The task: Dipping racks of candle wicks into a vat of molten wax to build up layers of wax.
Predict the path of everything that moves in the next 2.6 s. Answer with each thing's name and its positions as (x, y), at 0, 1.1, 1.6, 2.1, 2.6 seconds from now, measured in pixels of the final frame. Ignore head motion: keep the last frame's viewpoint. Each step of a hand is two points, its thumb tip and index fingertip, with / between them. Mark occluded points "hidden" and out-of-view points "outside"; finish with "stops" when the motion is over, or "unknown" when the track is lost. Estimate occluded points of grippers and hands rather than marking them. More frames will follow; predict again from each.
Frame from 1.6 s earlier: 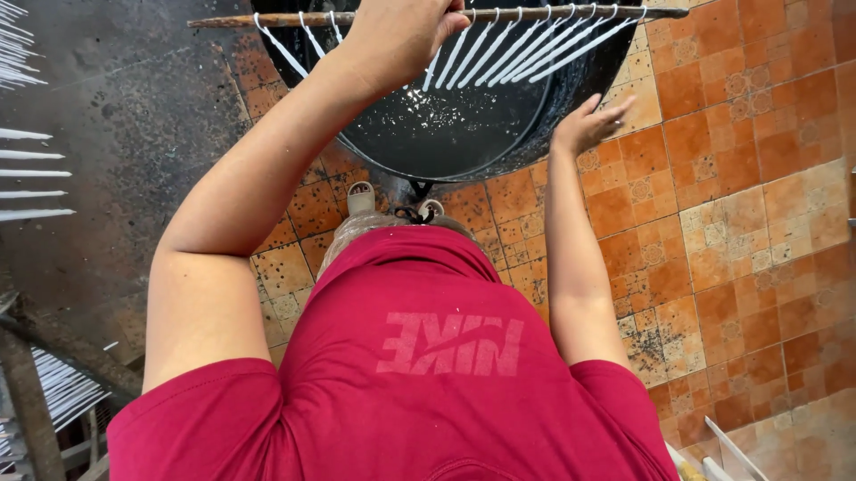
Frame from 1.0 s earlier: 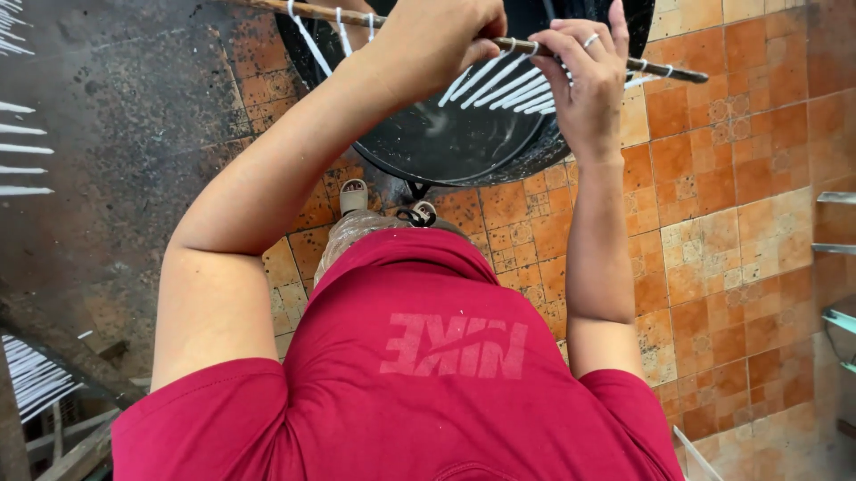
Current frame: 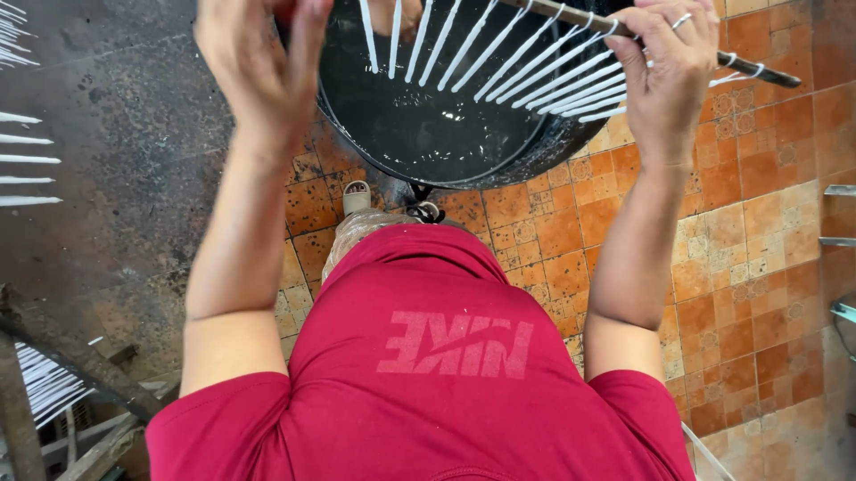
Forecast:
wooden rod with hanging white candle wicks: (535, 29) (550, 27) (533, 40) (526, 45) (471, 61)
left hand: (317, 16)/(327, 28) (404, 151)/(371, 149) unknown
right hand: (610, 27)/(615, 22) (629, 15)/(634, 22) (609, 38)/(616, 33) (563, 34)/(572, 27) (621, 70)/(651, 51)

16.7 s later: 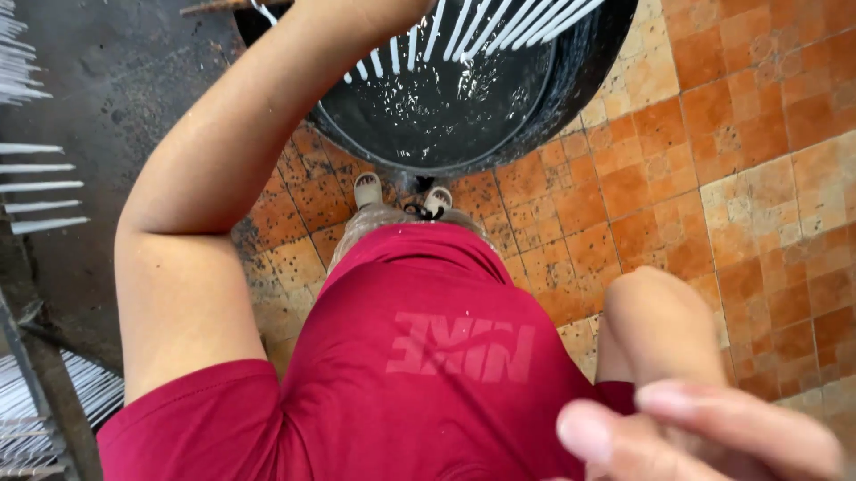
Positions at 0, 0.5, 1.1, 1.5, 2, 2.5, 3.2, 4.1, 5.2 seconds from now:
wooden rod with hanging white candle wicks: hidden hidden (448, 6) outside outside (434, 51) (452, 27) outside outside
right hand: (618, 399)/(596, 397) (490, 377)/(433, 379) (611, 58)/(635, 51) (613, 55)/(656, 34) (610, 68)/(651, 38) (626, 74)/(664, 51) (633, 52)/(674, 25) (624, 2)/outside outside

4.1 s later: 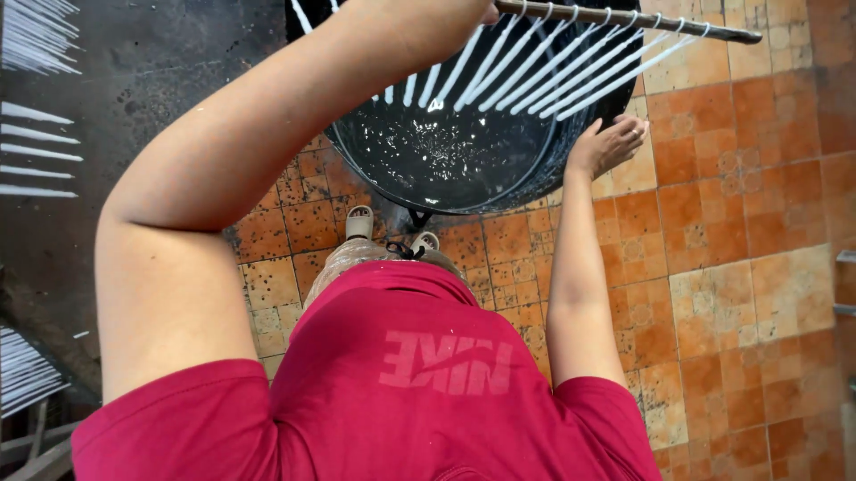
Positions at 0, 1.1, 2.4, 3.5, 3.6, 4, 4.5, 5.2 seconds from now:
wooden rod with hanging white candle wicks: (484, 33) (483, 36) (465, 23) (456, 71) (462, 62) (475, 31) (469, 41) (478, 43)
left hand: (491, 23)/(481, 22) (482, 24)/(501, 10) (464, 18)/(455, 6) (445, 72)/(447, 70) (446, 62)/(452, 61) (475, 19)/(470, 16) unknown
right hand: (599, 119)/(622, 120) (577, 115)/(624, 121) (596, 156)/(636, 144) (595, 157)/(628, 143) (597, 155)/(629, 142) (632, 70)/(688, 67) (550, 37)/(553, 12) (562, 48)/(566, 29)

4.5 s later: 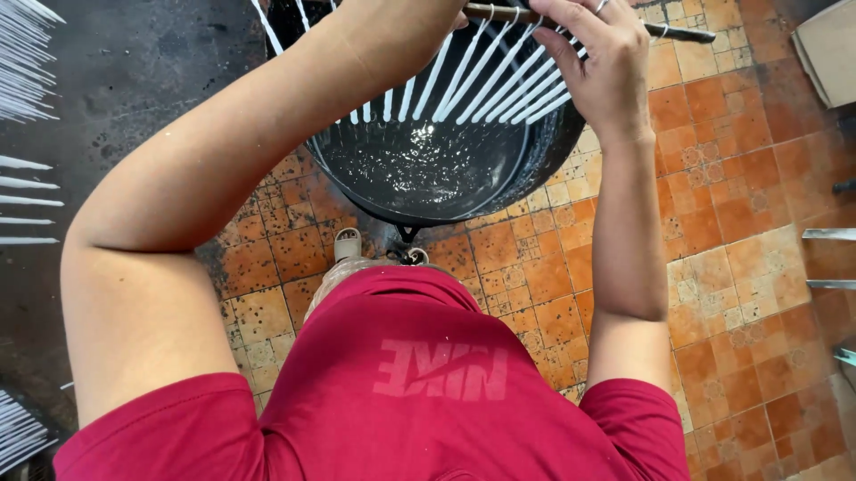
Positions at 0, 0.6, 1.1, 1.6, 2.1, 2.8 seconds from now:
wooden rod with hanging white candle wicks: (461, 33) (469, 36) (463, 41) (480, 67) (470, 84) (426, 53)
right hand: (536, 24)/(537, 1) (548, 32)/(550, 13) (545, 37)/(546, 20) (550, 62)/(553, 45) (540, 89)/(550, 55) (541, 142)/(536, 125)

